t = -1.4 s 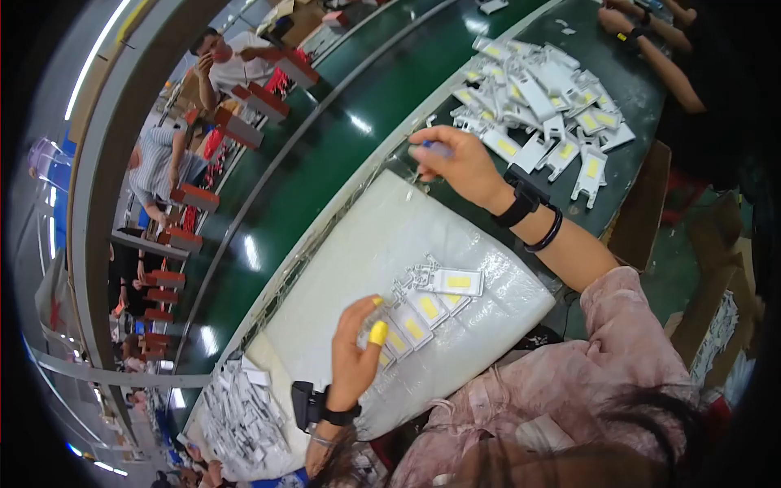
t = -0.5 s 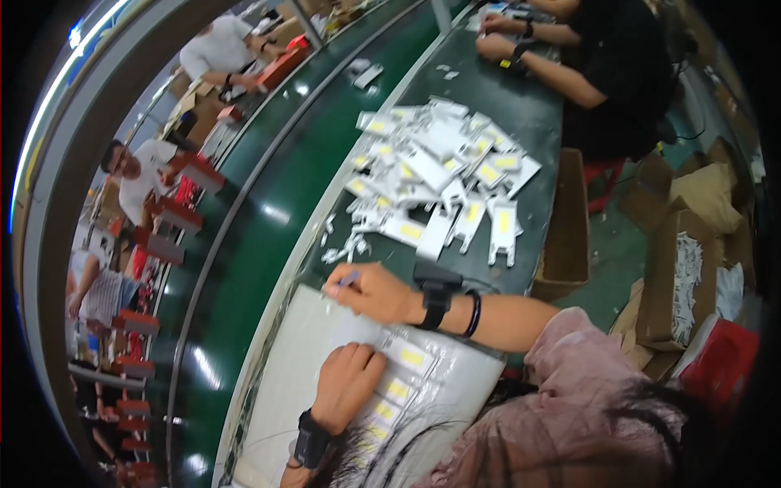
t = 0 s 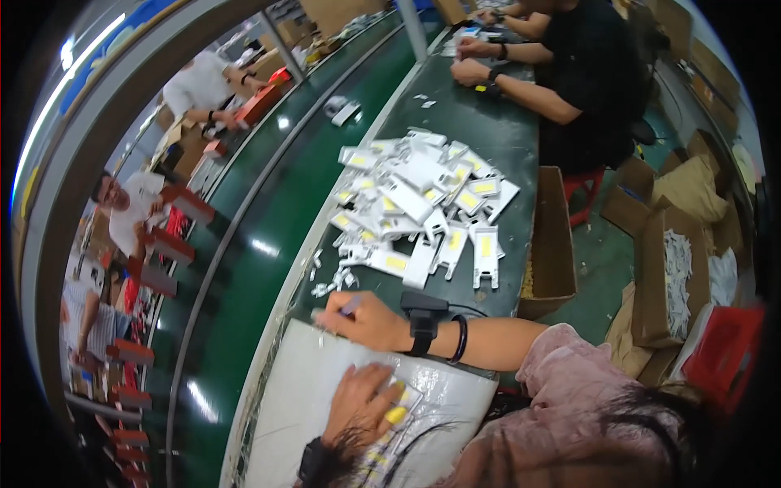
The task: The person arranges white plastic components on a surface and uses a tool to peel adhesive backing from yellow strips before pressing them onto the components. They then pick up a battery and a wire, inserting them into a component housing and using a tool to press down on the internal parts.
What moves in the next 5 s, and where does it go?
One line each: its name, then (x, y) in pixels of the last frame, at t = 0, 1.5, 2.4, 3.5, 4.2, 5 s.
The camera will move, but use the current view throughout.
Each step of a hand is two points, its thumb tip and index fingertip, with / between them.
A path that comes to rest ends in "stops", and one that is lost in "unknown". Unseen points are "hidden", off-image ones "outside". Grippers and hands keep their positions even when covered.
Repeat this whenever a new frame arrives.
small screwdriver with blue and clear handle: (347, 306) (369, 275) (364, 282) (409, 365) (412, 364) (398, 342)
tiny white plastic clip: hidden hidden (338, 340) (375, 368) hidden hidden
left hand: (395, 415)/(398, 387) (333, 335)/(330, 327) (332, 354)/(329, 342) (384, 387)/(380, 377) (391, 388)/(386, 376) (408, 402)/(393, 379)
right hand: (322, 317)/(332, 321) (343, 272)/(347, 292) (337, 282)/(344, 301) (420, 401)/(390, 370) (426, 401)/(391, 369) (379, 352)/(395, 353)

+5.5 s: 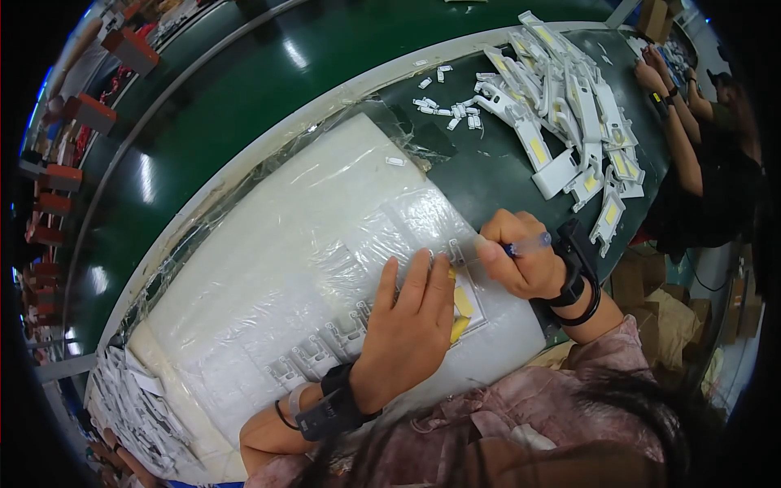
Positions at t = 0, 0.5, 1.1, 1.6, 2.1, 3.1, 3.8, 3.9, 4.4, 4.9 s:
small screwdriver with blue and clear handle: (511, 249) (514, 243) (494, 232) (491, 242) (493, 213) (490, 213) (443, 280) stops
white plastic panel with yellow strip: (456, 338) (456, 338) (456, 338) (456, 338) (456, 338) (456, 338) (438, 328) (439, 327) stops
tiny white plastic clip: (394, 161) (394, 161) (394, 161) (394, 161) (394, 161) hidden (410, 280) hidden hidden hidden
left hand: (453, 318)/(442, 279) (445, 315)/(444, 278) (444, 317)/(443, 278) (450, 320)/(443, 277) (433, 318)/(442, 282) (377, 183)/(383, 168) (400, 312)/(410, 294) (402, 311)/(412, 293) stops
right hand: (471, 251)/(487, 251) (482, 232)/(491, 246) (465, 232)/(470, 246) (459, 242)/(469, 249) (466, 209)/(473, 231) (464, 208)/(465, 231) (442, 332)/(424, 287) stops

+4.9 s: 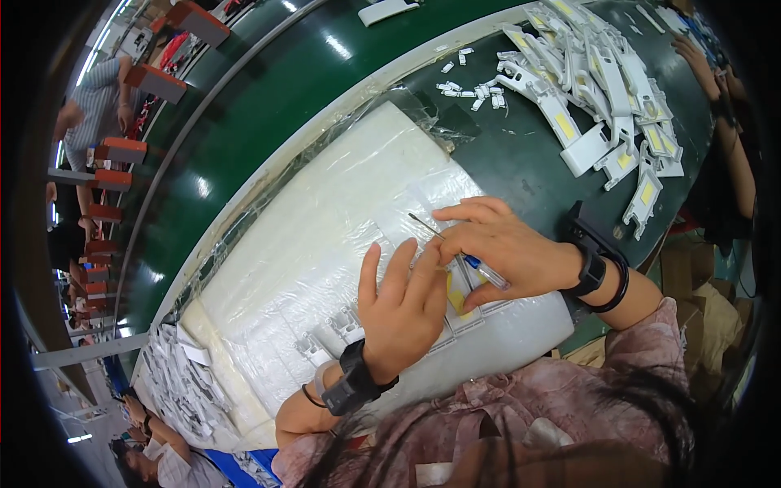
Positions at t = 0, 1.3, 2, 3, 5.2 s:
small screwdriver with blue and clear handle: (469, 259) (526, 258) (507, 253) (508, 252) (495, 232)
left hand: (435, 285)/(439, 270) (453, 318)/(442, 279) (450, 317)/(443, 279) stops
right hand: (468, 307)/(446, 262) (490, 268)/(502, 266) (474, 267)/(488, 268) (475, 271)/(483, 264) (459, 234)/(483, 239)

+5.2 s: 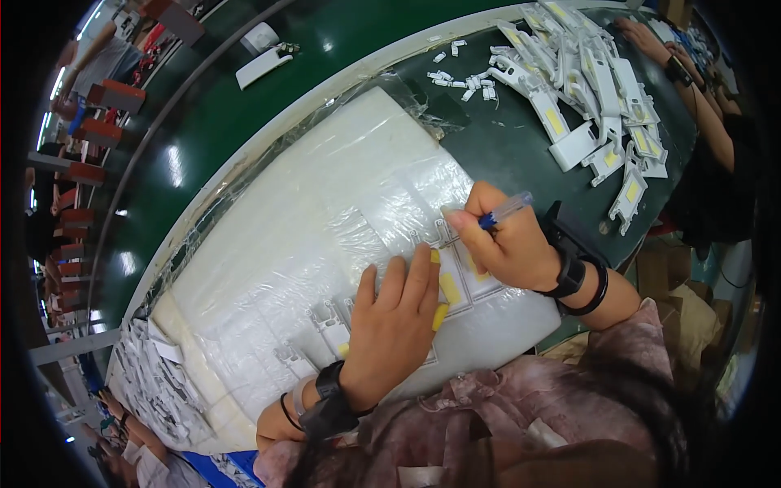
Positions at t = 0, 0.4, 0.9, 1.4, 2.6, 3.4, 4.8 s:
small screwdriver with blue and clear handle: (487, 221) (476, 228) (479, 227) (477, 254) (492, 233) (497, 237) (474, 226)
left hand: (434, 305)/(430, 263) (435, 305)/(440, 260) (439, 306)/(440, 260) (440, 304)/(441, 261) (439, 306)/(441, 260) (425, 294)/(427, 263) (424, 276)/(429, 259)
right hand: (450, 222)/(473, 228) (441, 235)/(462, 234) (440, 237)/(462, 237) (443, 265)/(455, 252) (453, 244)/(469, 241) (456, 246)/(471, 240) (452, 230)/(446, 225)

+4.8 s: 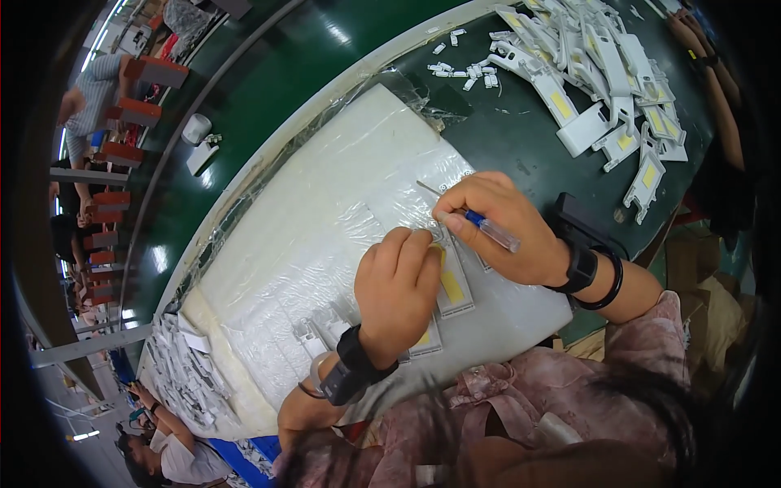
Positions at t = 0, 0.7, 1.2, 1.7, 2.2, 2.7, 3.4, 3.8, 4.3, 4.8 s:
small screwdriver with blue and clear handle: (473, 218) (501, 228) (490, 235) (484, 229) (486, 205) (472, 213) (465, 215) (477, 211) (504, 168) (503, 136)
left hand: (431, 268)/(433, 252) (445, 293)/(439, 257) stops
right hand: (451, 223)/(446, 217) (467, 234)/(474, 236) (458, 242)/(469, 240) (454, 233)/(467, 239) (451, 223)/(463, 231) (445, 228)/(454, 234) (439, 230)/(449, 238) (450, 222)/(448, 228) (486, 169)/(486, 175) (503, 128)/(504, 147)

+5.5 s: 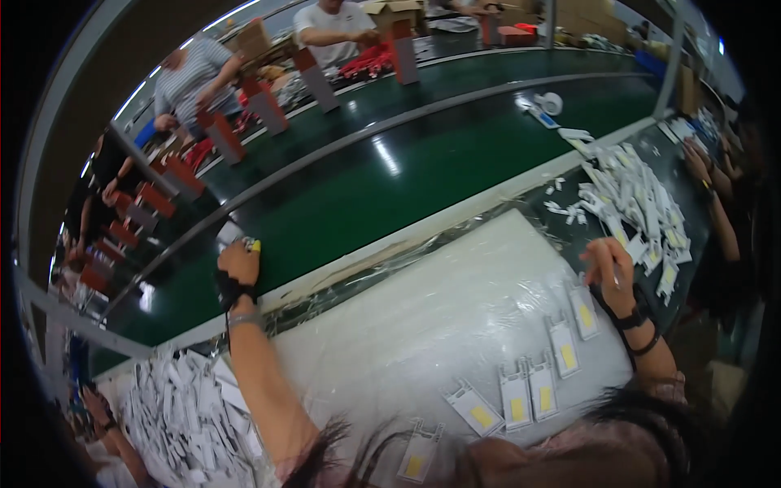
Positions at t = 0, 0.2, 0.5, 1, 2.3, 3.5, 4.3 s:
small screwdriver with blue and clear handle: (611, 266) (605, 271) (568, 280) (561, 284) (580, 305) (578, 306) (589, 236)
white lamp housing with blue battery and wired parts: (232, 237) (273, 248) (441, 277) (502, 299) (523, 310) (529, 312) (338, 263)
left hand: (255, 246)/(244, 242) (263, 223)/(269, 231) (446, 272)/(451, 268) (498, 319)/(501, 292) (524, 330)/(511, 283) (533, 320)/(523, 292) (318, 255)/(335, 243)
right hand: (602, 244)/(590, 251) (582, 264)/(580, 244) (540, 289)/(534, 256) (541, 313)/(533, 307) (544, 312)/(550, 302) (544, 312)/(548, 304) (558, 230)/(557, 216)

